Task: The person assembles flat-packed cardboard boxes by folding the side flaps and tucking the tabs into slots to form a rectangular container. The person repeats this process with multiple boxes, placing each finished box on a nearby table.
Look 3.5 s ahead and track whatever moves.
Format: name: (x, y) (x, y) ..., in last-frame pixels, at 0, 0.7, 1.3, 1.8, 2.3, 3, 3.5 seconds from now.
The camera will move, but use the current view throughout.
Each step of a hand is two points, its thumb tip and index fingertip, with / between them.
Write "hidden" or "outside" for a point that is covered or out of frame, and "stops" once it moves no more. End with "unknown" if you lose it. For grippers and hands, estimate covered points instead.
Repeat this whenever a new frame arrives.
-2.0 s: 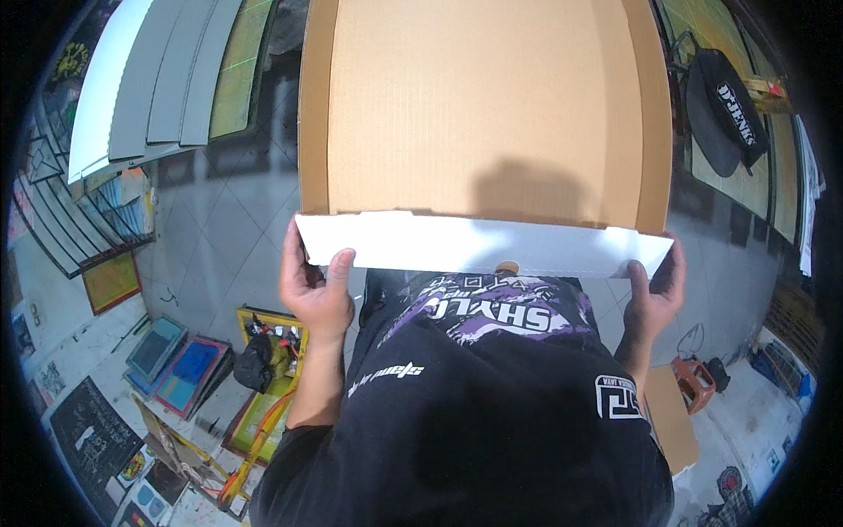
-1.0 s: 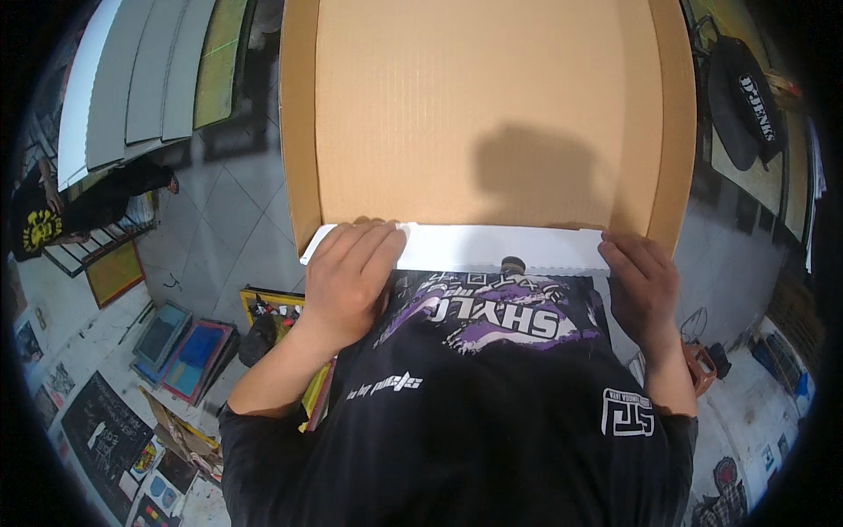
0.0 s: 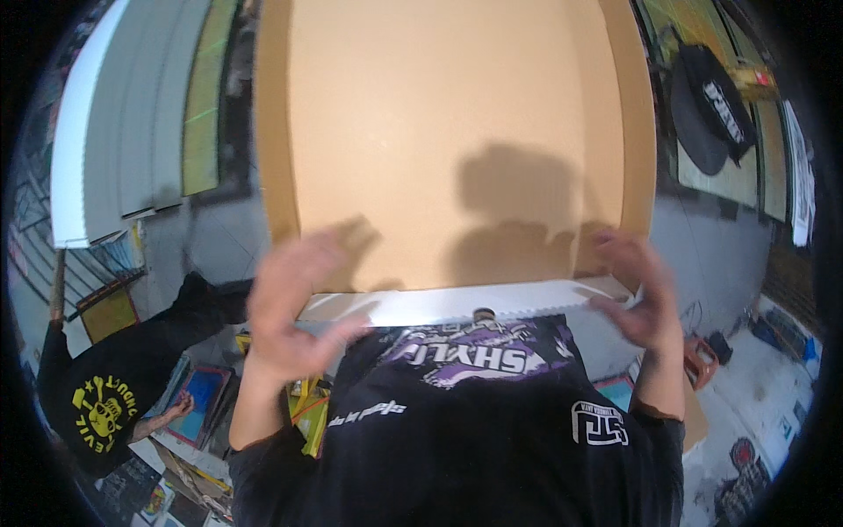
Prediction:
white and brown cardboard box: (454, 119) (435, 69) (441, 74) (442, 71) (436, 52) outside outside
left hand: (340, 293)/(321, 247) (297, 16)/outside (307, 22)/(326, 15) outside outside unknown
right hand: (603, 285)/(609, 244) (581, 21)/outside (579, 16)/(559, 2) outside outside unknown

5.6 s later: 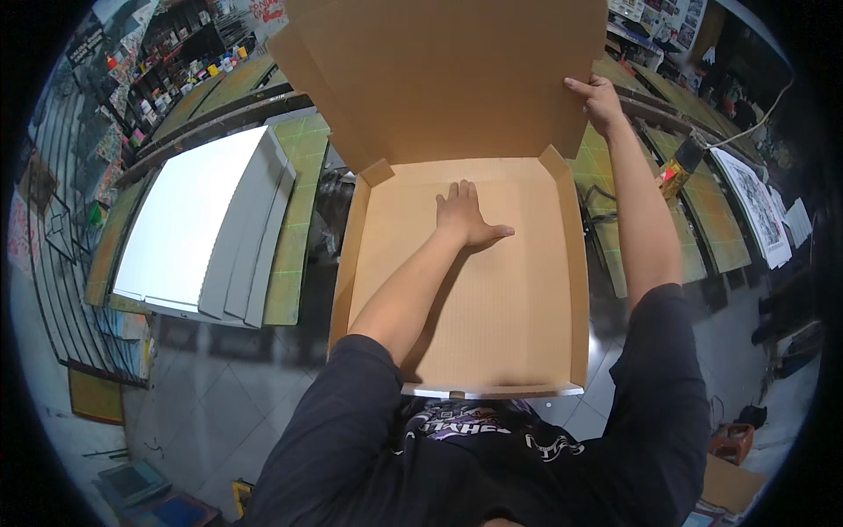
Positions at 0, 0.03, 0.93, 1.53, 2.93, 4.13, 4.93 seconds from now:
white and brown cardboard box: (461, 224) (462, 223) (469, 209) (465, 204) (470, 263) (452, 262) (463, 264)
left hand: (507, 232)/(467, 179) (507, 234)/(468, 182) (470, 194)/(433, 173) (351, 129)/(355, 126) (358, 188)/(364, 189) (340, 292)/(338, 271) (395, 363)/(353, 285)
right hand: (569, 73)/(567, 66) (567, 76)/(565, 69) (596, 127)/(594, 116) (582, 137)/(577, 129) (570, 203)/(569, 192) (574, 267)/(569, 244) (552, 349)/(558, 287)

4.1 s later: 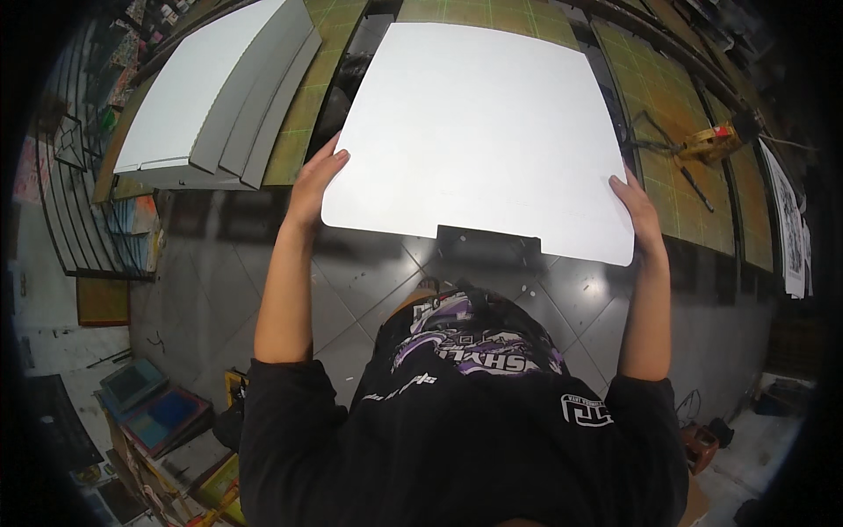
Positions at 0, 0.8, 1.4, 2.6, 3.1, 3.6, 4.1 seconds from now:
white and brown cardboard box: (477, 138) (489, 138) (488, 117) (491, 93) (488, 98) (491, 100) (468, 68)
left hand: (346, 152)/(348, 134) (394, 240)/(361, 146) (405, 184)/(417, 146) (397, 153)/(366, 109) (385, 163)/(373, 133) (431, 191)/(407, 135) (349, 124)/(329, 105)
right hand: (611, 178)/(608, 157) (572, 263)/(590, 195) (568, 217)/(558, 177) (585, 181)/(611, 159) (577, 190)/(595, 174) (526, 213)/(554, 161) (609, 162)/(629, 149)

